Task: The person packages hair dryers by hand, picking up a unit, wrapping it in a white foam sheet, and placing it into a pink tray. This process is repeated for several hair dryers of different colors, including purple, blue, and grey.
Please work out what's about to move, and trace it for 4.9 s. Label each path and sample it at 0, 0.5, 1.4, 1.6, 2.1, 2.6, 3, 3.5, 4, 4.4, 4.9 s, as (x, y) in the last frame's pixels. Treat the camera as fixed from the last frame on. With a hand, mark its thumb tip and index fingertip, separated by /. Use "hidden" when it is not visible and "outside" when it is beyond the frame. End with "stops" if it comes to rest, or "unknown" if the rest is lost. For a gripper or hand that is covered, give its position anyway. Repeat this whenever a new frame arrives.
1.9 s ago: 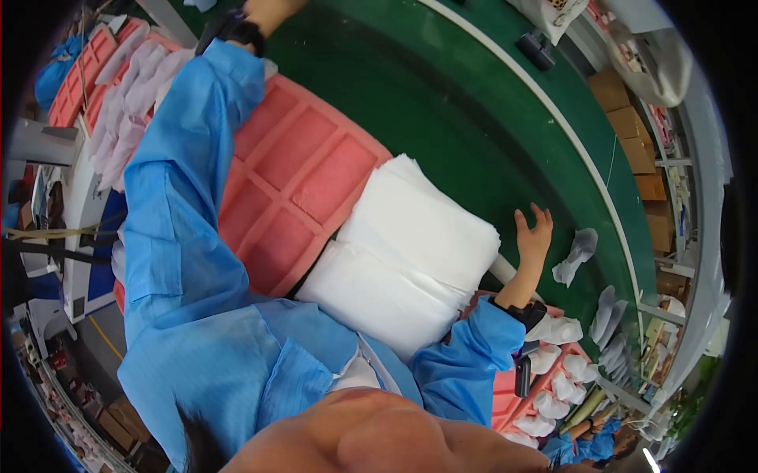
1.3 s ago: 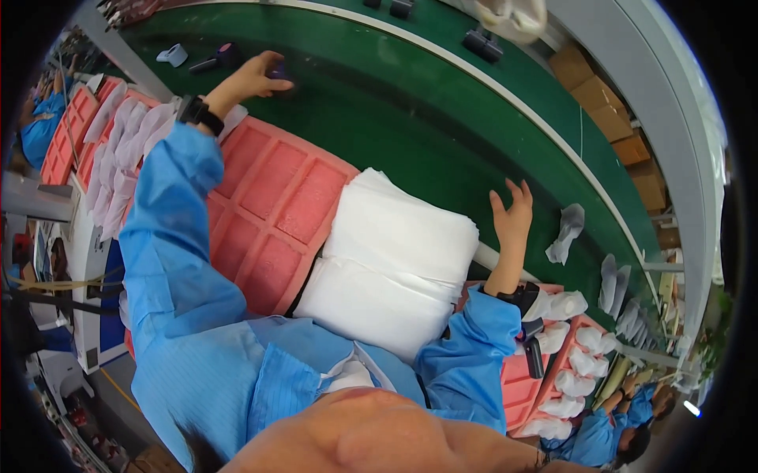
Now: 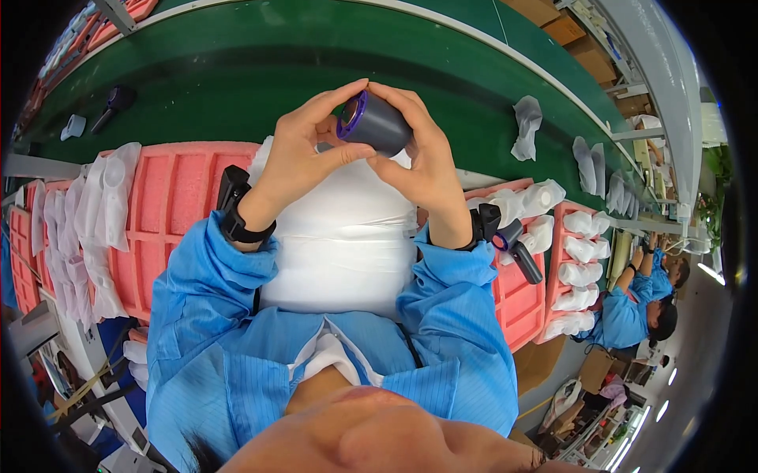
dark grey and purple hair dryer: (371, 124) (382, 128) (377, 141) (400, 120) (408, 136) (436, 153) (491, 154) (354, 146) (342, 159) (361, 169) (365, 178)
white foam sleeve: hidden hidden hidden hidden hidden (347, 189) (343, 195) (263, 161) (321, 128) (344, 144) (357, 157)
left hand: (370, 153)/(365, 85) (365, 161)/(364, 93) (359, 159)/(368, 99) (342, 142)/(347, 95) (384, 188)/(377, 172) (379, 182)/(373, 175) (368, 163)/(360, 162) (324, 116)/(321, 111) (363, 164)/(369, 134) (352, 168)/(366, 143) (359, 155)/(365, 103)
right hand: (370, 151)/(373, 93) (370, 148)/(374, 96) (356, 157)/(376, 104) (401, 140)/(423, 95) (407, 137)/(432, 92) (438, 158)/(468, 107) (490, 169)/(522, 126) (362, 152)/(374, 101) (356, 149)/(366, 93) (349, 155)/(355, 95) (340, 161)/(380, 102)

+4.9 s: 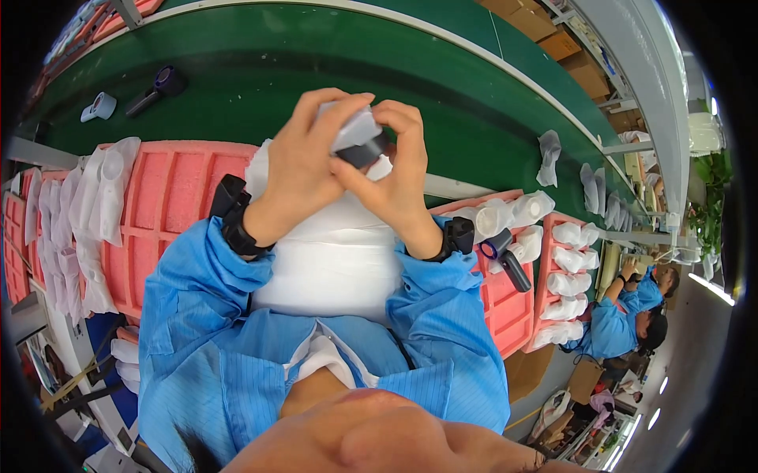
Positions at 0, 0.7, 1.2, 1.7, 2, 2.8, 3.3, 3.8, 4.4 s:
dark grey and purple hair dryer: (360, 140) (341, 106) (389, 82) (458, 96) stops
dark grey and purple hair dryer: (160, 89) (160, 89) (160, 89) (265, 82) (374, 113) (404, 122) (423, 114) (419, 134) (383, 131)
white foam sleeve: (355, 128) (327, 103) (391, 84) (456, 98) stops
white foam sleeve: hidden hidden hidden hidden hidden (353, 184) (351, 187) (343, 133) (373, 122)
left hand: (359, 155)/(367, 104) (346, 140)/(340, 123) (226, 56)/(205, 46) (278, 91)/(261, 61) (359, 146)/(355, 106) (380, 181)/(373, 176) (374, 165)/(367, 166) (348, 116)/(352, 122) (365, 165)/(382, 142)
right hand: (341, 160)/(381, 105) (365, 137)/(378, 114) (399, 129)/(413, 108) (367, 127)/(395, 78) (355, 132)/(381, 96) (395, 135)/(411, 100) (421, 134)/(436, 93) (420, 160)/(421, 108) (373, 146)/(386, 88)

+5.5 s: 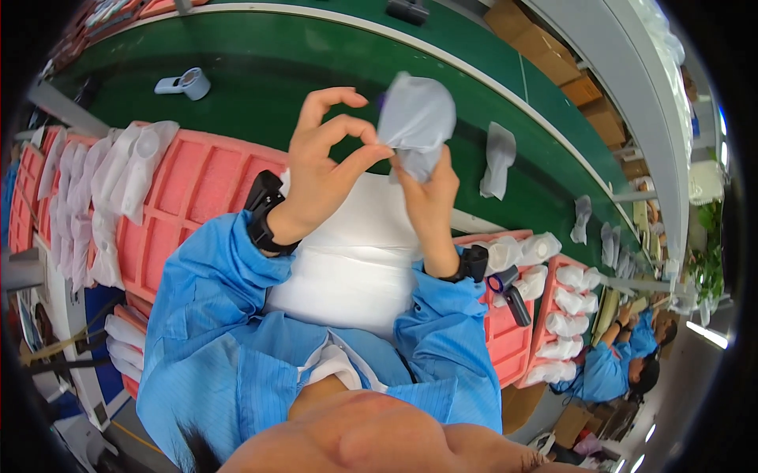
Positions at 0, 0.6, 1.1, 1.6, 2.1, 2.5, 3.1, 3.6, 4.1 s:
dark grey and purple hair dryer: (417, 125) (518, 187) stops
light blue hair dryer: (185, 84) (186, 86) (439, 151) (498, 184) (489, 210) (493, 198) (390, 169) (412, 158) (372, 172)
white foam sleeve: (417, 125) (510, 179) stops
white foam sleeve: hidden hidden hidden (361, 198) (361, 183) (355, 211) (361, 134) (395, 143) (373, 158)
left hand: (384, 148)/(371, 136) (221, 87)/(201, 67) (422, 177)/(424, 137) (402, 215)/(396, 204) (394, 170)/(388, 172) (394, 184)/(389, 185) (377, 152)/(379, 157) (400, 196)/(407, 179) (377, 205)/(390, 151)
right hand: (391, 166)/(411, 145) (433, 153)/(452, 127) (419, 163)/(439, 126) (488, 201)/(502, 160) (504, 239)/(504, 187) (506, 233)/(514, 181) (388, 196)/(392, 138) (394, 170)/(436, 124) (369, 202)/(400, 145)

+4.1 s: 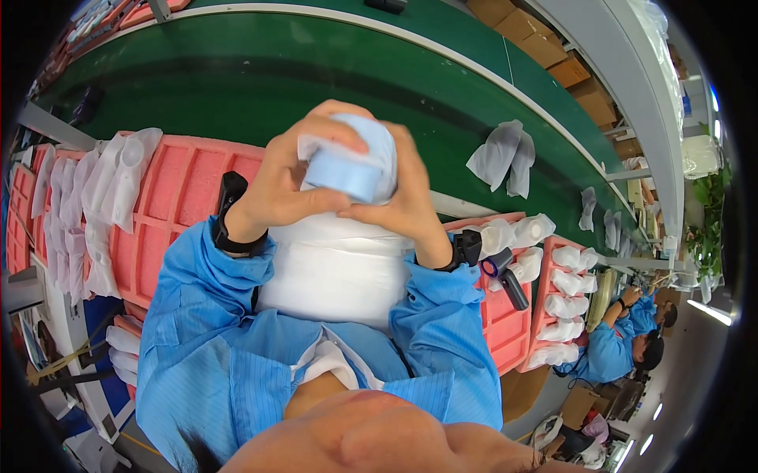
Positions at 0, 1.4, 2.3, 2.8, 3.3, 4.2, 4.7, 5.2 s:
light blue hair dryer: (349, 162) (106, 253) (154, 374) (141, 370) hidden hidden hidden hidden
dark grey and purple hair dryer: hidden hidden hidden hidden hidden (119, 89) (130, 85) (219, 76)
dark grey and purple hair dryer: hidden hidden hidden hidden hidden (98, 109) (112, 93) (202, 111)
white foam sleeve: (353, 148) (106, 253) (154, 374) (141, 370) hidden hidden hidden hidden
left hand: (356, 194)/(364, 139) (99, 294)/(115, 263) (188, 370)/(184, 375) (112, 368)/(104, 373) (116, 82)/(109, 67) (131, 85)/(114, 74) (140, 89)/(128, 78) (231, 85)/(226, 58)
right hand: (350, 192)/(376, 132) (385, 195)/(376, 165) (379, 177)/(373, 167) (374, 183)/(366, 173) (385, 178)/(379, 171) (393, 166)/(390, 161) (394, 163)/(390, 158) (392, 156)/(385, 149)

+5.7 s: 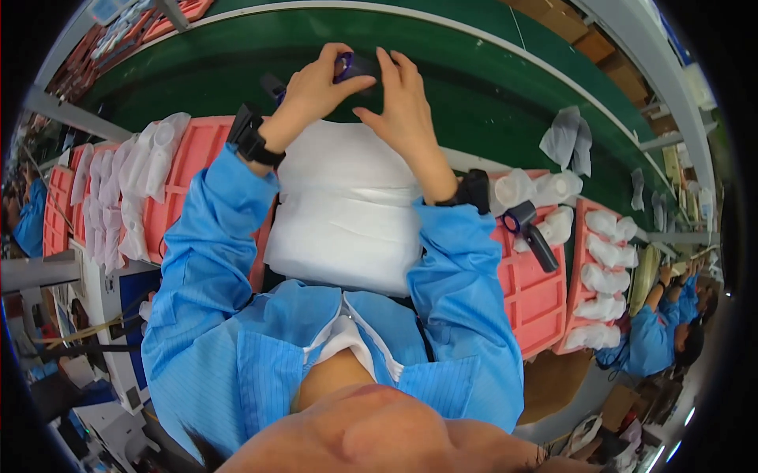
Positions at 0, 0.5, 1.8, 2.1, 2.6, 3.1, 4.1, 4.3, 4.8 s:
dark grey and purple hair dryer: (355, 73) (460, 64) (349, 89) (371, 81) (343, 79) (354, 80) (449, 86) stops
dark grey and purple hair dryer: (275, 90) (275, 90) (275, 90) (275, 90) (275, 90) (275, 90) (339, 101) (353, 101) (412, 83)
white foam sleeve: hidden (356, 154) (352, 91) (374, 86) (340, 78) (351, 77) (442, 65) stops
left hand: (362, 80)/(342, 51) (391, 152)/(386, 141) (359, 139)/(368, 114) (358, 135)/(364, 91) (314, 101)/(299, 65) (340, 109)/(327, 101) (400, 161)/(390, 147) (399, 157)/(393, 150) (389, 152)/(385, 151)
right hand: (370, 95)/(383, 62) (451, 86)/(478, 61) (368, 121)/(369, 59) (368, 109)/(393, 68) (338, 131)/(346, 94) (359, 122)/(369, 97) (348, 130)/(357, 101) (363, 135)/(375, 103) (430, 93)/(445, 73)

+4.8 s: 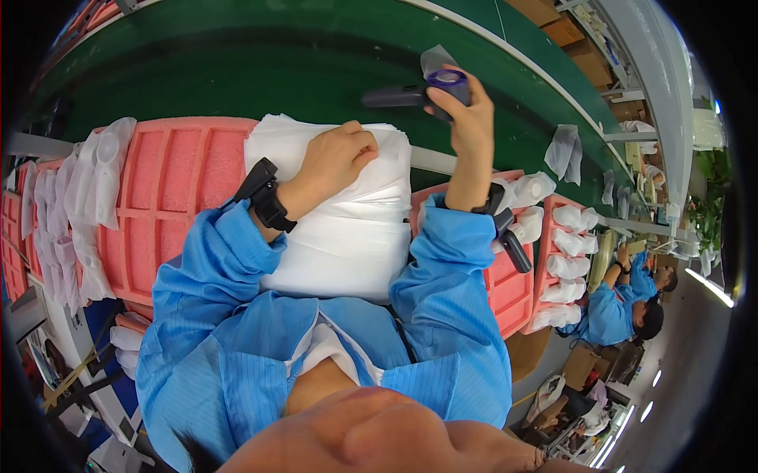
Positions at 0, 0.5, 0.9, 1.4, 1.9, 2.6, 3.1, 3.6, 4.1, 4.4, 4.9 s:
dark grey and purple hair dryer: (426, 95) (469, 122) (483, 129) (419, 117) (379, 107) (377, 114) (367, 87) (351, 79) (406, 58) (439, 78) (439, 78)
white foam sleeve: (338, 157) (338, 157) (352, 166) (352, 104) (354, 88) (369, 105) (369, 81) (348, 76) (405, 57) (439, 79) (439, 79)
left hand: (372, 153)/(368, 150) (380, 162)/(372, 156) (375, 154)/(368, 148) (339, 94)/(344, 93) (363, 140)/(366, 125) (367, 145)/(376, 91) (336, 109)/(320, 66) (314, 85)/(300, 79) (380, 157)/(373, 146) (379, 154)/(370, 147) (372, 149)/(367, 146)
right hand: (425, 93)/(441, 70) (466, 143)/(481, 91) (475, 155)/(494, 99) (395, 154)/(415, 85) (360, 131)/(370, 73) (347, 125)/(390, 82) (353, 133)/(368, 98) (350, 132)/(365, 108) (398, 105)/(409, 79) (445, 111)/(461, 86) (512, 229)/(529, 213)

